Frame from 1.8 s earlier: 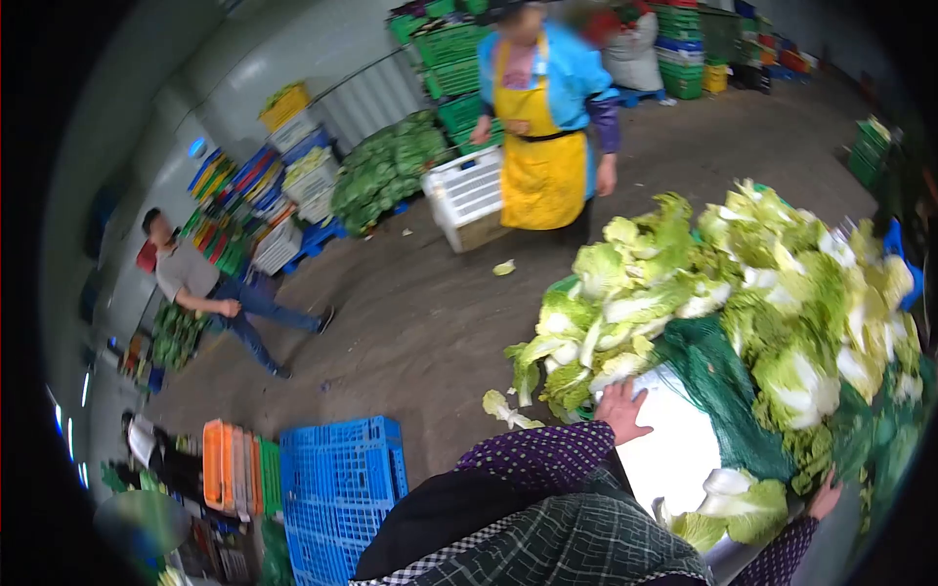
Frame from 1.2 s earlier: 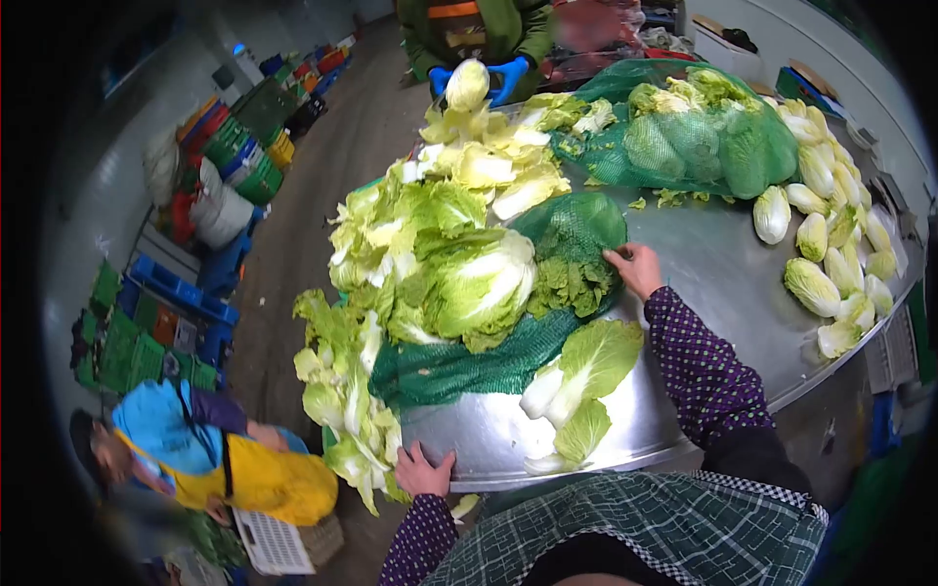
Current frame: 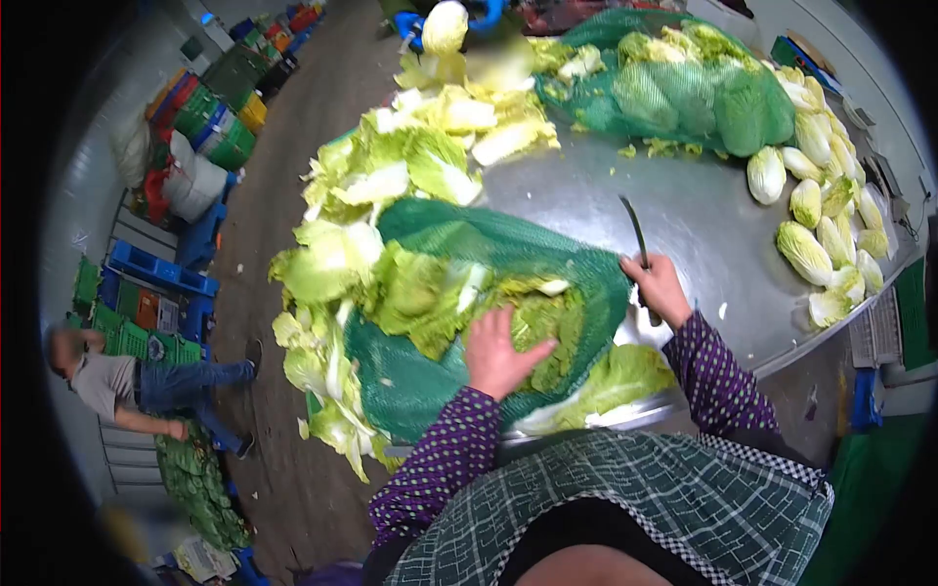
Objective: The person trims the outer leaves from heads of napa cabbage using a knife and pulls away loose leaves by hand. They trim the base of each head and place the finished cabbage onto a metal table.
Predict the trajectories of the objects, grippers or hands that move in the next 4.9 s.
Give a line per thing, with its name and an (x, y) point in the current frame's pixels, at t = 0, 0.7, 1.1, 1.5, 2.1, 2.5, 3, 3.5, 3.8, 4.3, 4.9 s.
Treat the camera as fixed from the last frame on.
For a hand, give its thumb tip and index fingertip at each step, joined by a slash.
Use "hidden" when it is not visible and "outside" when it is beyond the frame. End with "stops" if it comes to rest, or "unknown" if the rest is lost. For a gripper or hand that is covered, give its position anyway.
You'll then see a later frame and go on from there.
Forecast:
curved knife: (642, 256) (596, 278) (611, 283) hidden hidden hidden (551, 269) (565, 225) (530, 350) (488, 337) (480, 325)
green mesh sack: (491, 315) (462, 315) (471, 328) (480, 297) (460, 321) (526, 288) (496, 261) stops
large napa cabbage: (531, 330) (464, 340) (473, 371) (465, 294) (469, 339) (468, 256) (438, 271) (404, 370) (455, 382) stops
green napa cabbage: hidden hidden hidden hidden hidden (527, 192) (517, 149) stops
cupped cluster of outer cabbage leaves: (428, 297) (404, 290) (416, 297) (393, 271) (415, 264) (419, 255) (425, 244) (431, 233) stops
left hand: (543, 341)/(502, 308) (429, 387)/(391, 353) (435, 423)/(402, 408) (394, 338)/(394, 354) (444, 402)/(404, 382) (454, 250)/(408, 236) (442, 269)/(403, 240) (374, 390)/(384, 380) (421, 379)/(374, 356) (440, 378)/(439, 365) (438, 380)/(439, 364)
right hand: (624, 256)/(632, 271) (581, 286)/(584, 303) (589, 284)/(596, 300) (618, 273)/(629, 278) (549, 311)/(543, 309) (619, 228)/(628, 216) (528, 305)/(551, 271) (548, 250)/(555, 235) (528, 361)/(526, 335) (510, 357)/(515, 349) (497, 340)/(496, 326)

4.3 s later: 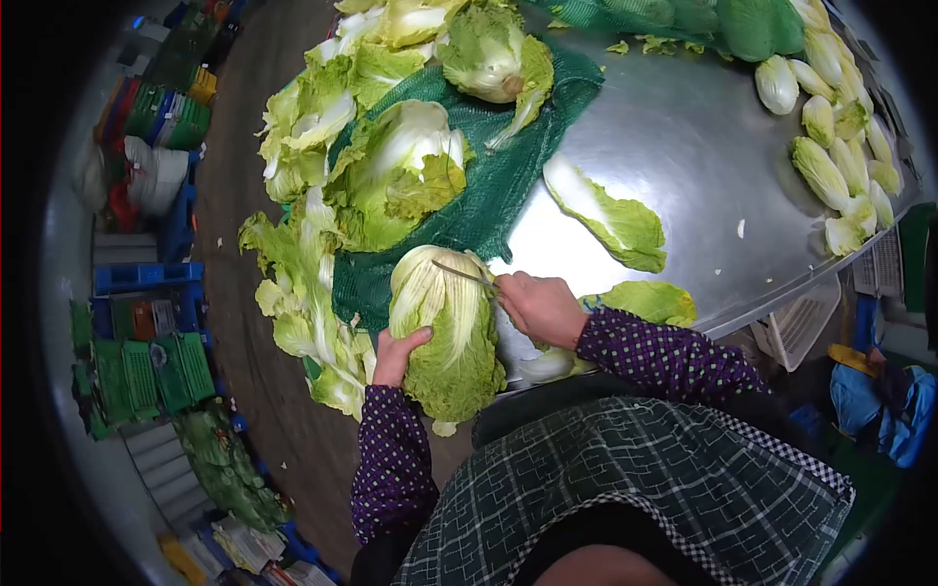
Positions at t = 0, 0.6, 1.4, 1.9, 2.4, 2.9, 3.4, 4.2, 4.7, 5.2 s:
curved knife: (476, 280) (466, 261) (498, 233) (550, 178) (496, 280) (478, 258) (484, 258) (440, 244) (472, 223) (543, 219)
large napa cabbage: (444, 331) (442, 326) (430, 291) (485, 336) (428, 290) (424, 290) (448, 294) (385, 315) (383, 298) (369, 306)
left hand: (428, 335)/(426, 316) (427, 336)/(426, 315) (398, 324)/(386, 302) (472, 343)/(420, 312) (454, 335)/(410, 318) (467, 340)/(395, 332) (481, 329)/(452, 314) (389, 363)/(397, 327) (368, 361)/(372, 332) (356, 342)/(386, 327)
right hand: (505, 300)/(510, 289) (488, 276)/(485, 260) (493, 255)/(480, 250) (538, 204)/(534, 209) (486, 337)/(504, 314) (481, 300)/(490, 274) (489, 304)/(491, 286) (425, 340)/(417, 255) (412, 289)/(421, 265) (542, 278)/(543, 246)

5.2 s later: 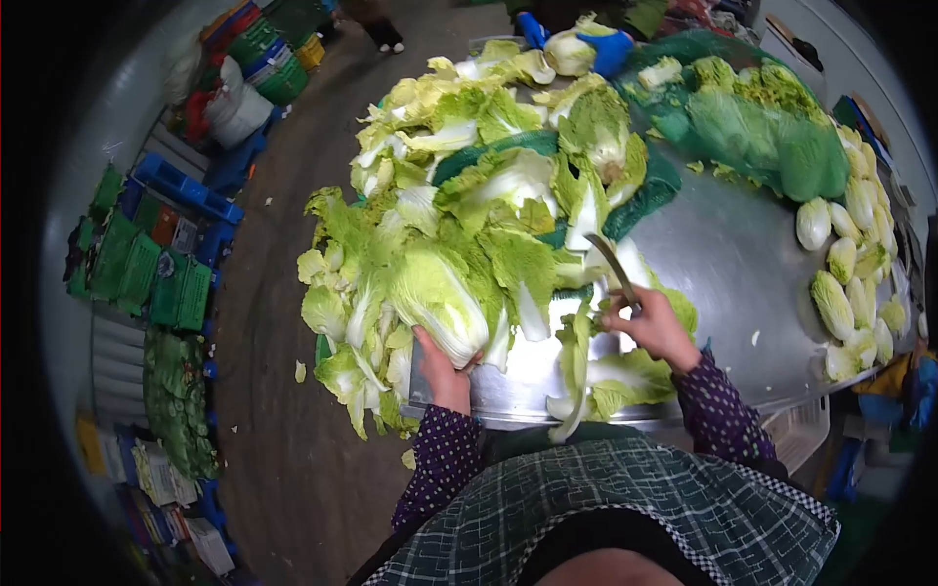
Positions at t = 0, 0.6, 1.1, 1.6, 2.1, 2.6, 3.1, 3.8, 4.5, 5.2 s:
curved knife: (619, 274) (580, 252) (615, 268) (596, 232) (615, 230) (581, 214) (587, 265) (568, 299) (584, 290) (586, 235)
large napa cabbage: (440, 300) (512, 299) (561, 302) (484, 284) (494, 285) (492, 283) (428, 315) (483, 303) (454, 247) (465, 244)
left hand: (418, 324)/(442, 326) (493, 316)/(470, 295) (394, 322)/(360, 319) (519, 352)/(472, 315) (459, 332)/(448, 320) (472, 345)/(464, 299) (394, 346)/(430, 278) (500, 342)/(447, 299) (469, 292)/(433, 247) (472, 289)/(438, 257)
right hand: (605, 319)/(610, 296) (549, 289)/(549, 272) (576, 305)/(589, 282) (556, 280)/(558, 251) (582, 274)/(584, 270) (534, 265)/(538, 256) (571, 307)/(586, 275) (544, 302)/(542, 276) (538, 327)/(567, 249) (553, 257)/(565, 236)

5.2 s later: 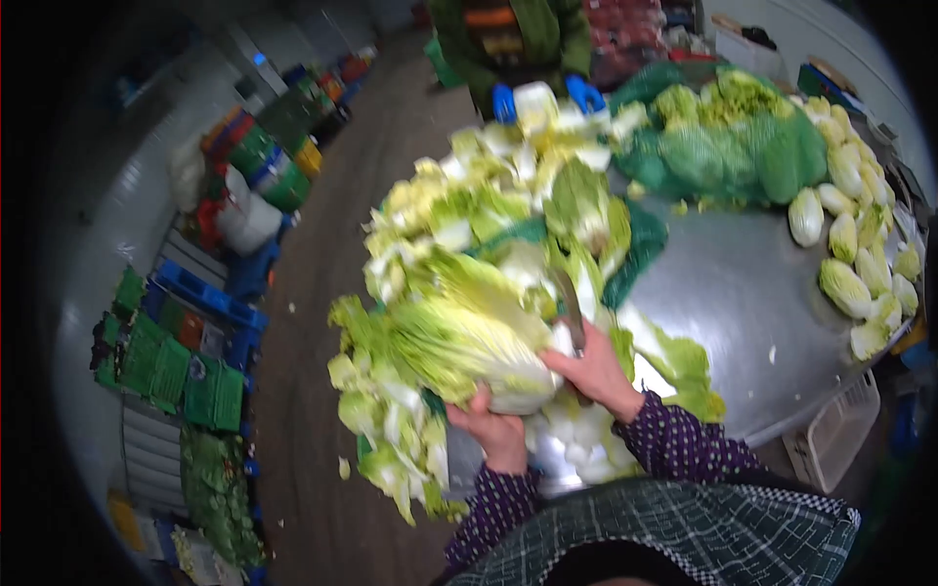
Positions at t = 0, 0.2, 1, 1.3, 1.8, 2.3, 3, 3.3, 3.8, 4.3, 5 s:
curved knife: (573, 319) (598, 317) (626, 367) (606, 381) (604, 341) (600, 338) (609, 359) (577, 364) (593, 356) (589, 337) (608, 345)
large napa cabbage: (469, 349) (489, 328) (502, 325) (494, 346) (523, 348) (522, 356) (485, 368) (492, 360) (452, 370) (500, 375) (546, 436)
left hand: (480, 386)/(449, 362) (478, 394)/(466, 359) (545, 397)/(533, 350) (540, 390)/(513, 361) (530, 409)/(532, 360) (522, 426)/(532, 374) (488, 407)/(486, 378) (525, 403)/(476, 375) (424, 396)/(445, 361) (519, 415)/(514, 377) (507, 430)/(551, 399)
right hand: (546, 346)/(555, 324) (559, 354)/(555, 346) (597, 397)/(595, 373) (572, 377)/(572, 355) (571, 391)/(569, 365) (564, 398)/(563, 372) (581, 404)/(601, 358) (557, 406)/(558, 372) (575, 392)/(579, 384) (564, 390)/(564, 369) (582, 394)/(571, 362)

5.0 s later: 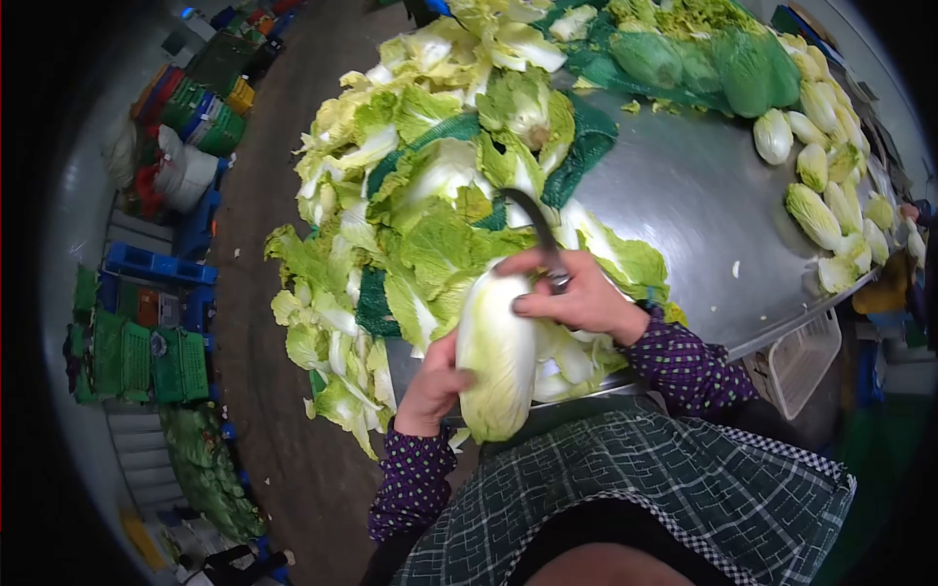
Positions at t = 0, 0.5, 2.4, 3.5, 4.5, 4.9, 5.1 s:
curved knife: (547, 246) (494, 323) (788, 251) (561, 86) (532, 252) (490, 255) (477, 258)
large napa cabbage: (495, 352) (479, 371) (815, 165) stops
green napa cabbage: (517, 108) (517, 108) (517, 108) (522, 100) (512, 289) (454, 298) (454, 292)
loose cabbage leaf: (621, 249) (621, 249) (658, 246) hidden hidden hidden hidden
left hand: (429, 356)/(485, 313) (499, 403)/(484, 335) (632, 271)/(615, 220) (508, 112)/(484, 116) (571, 325)/(497, 279) (440, 322)/(431, 295) (438, 318)/(434, 294)
right hand: (518, 307)/(503, 268) (544, 306)/(503, 279) (799, 225)/(782, 200) (543, 92)/(546, 103) (536, 278)/(540, 264) (524, 286)/(512, 261) (508, 282)/(498, 260)

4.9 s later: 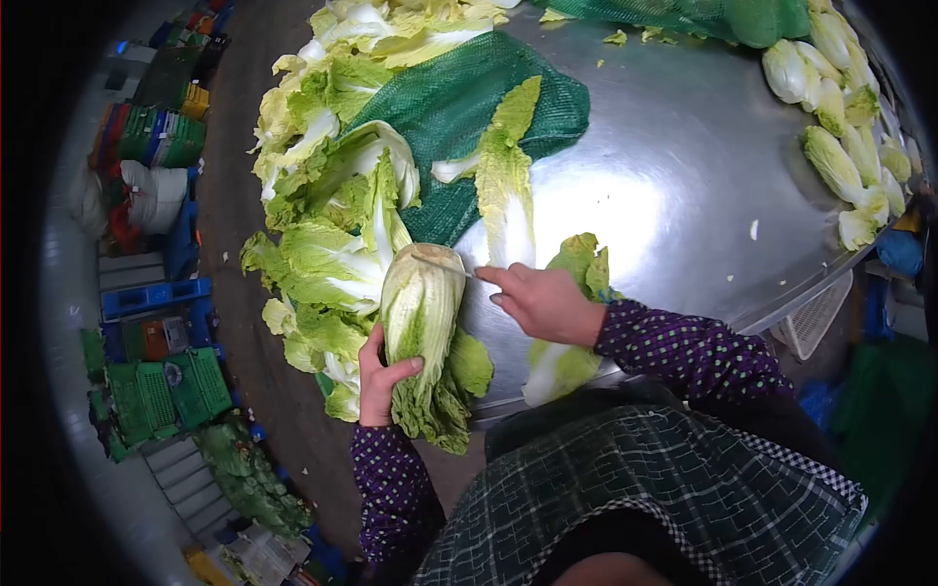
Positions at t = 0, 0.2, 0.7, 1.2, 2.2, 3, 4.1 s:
curved knife: (457, 270) (444, 273) (457, 249) (461, 292) hidden (586, 225) (463, 305)
green napa cabbage: (425, 334) (418, 316) (408, 300) (382, 408) (427, 427) (526, 307) (312, 430)
left hand: (415, 362)/(402, 321) (412, 356)/(405, 320) (420, 338)/(415, 308) (436, 374)/(401, 312) (442, 414)/(423, 391) (375, 340)/(361, 323) (391, 390)/(371, 352)
right hand: (505, 301)/(485, 273) (485, 296)/(470, 271) (488, 267)/(478, 255) (462, 302)/(431, 261) (564, 213)/(581, 200) (587, 264)/(568, 256) (453, 379)/(458, 358)

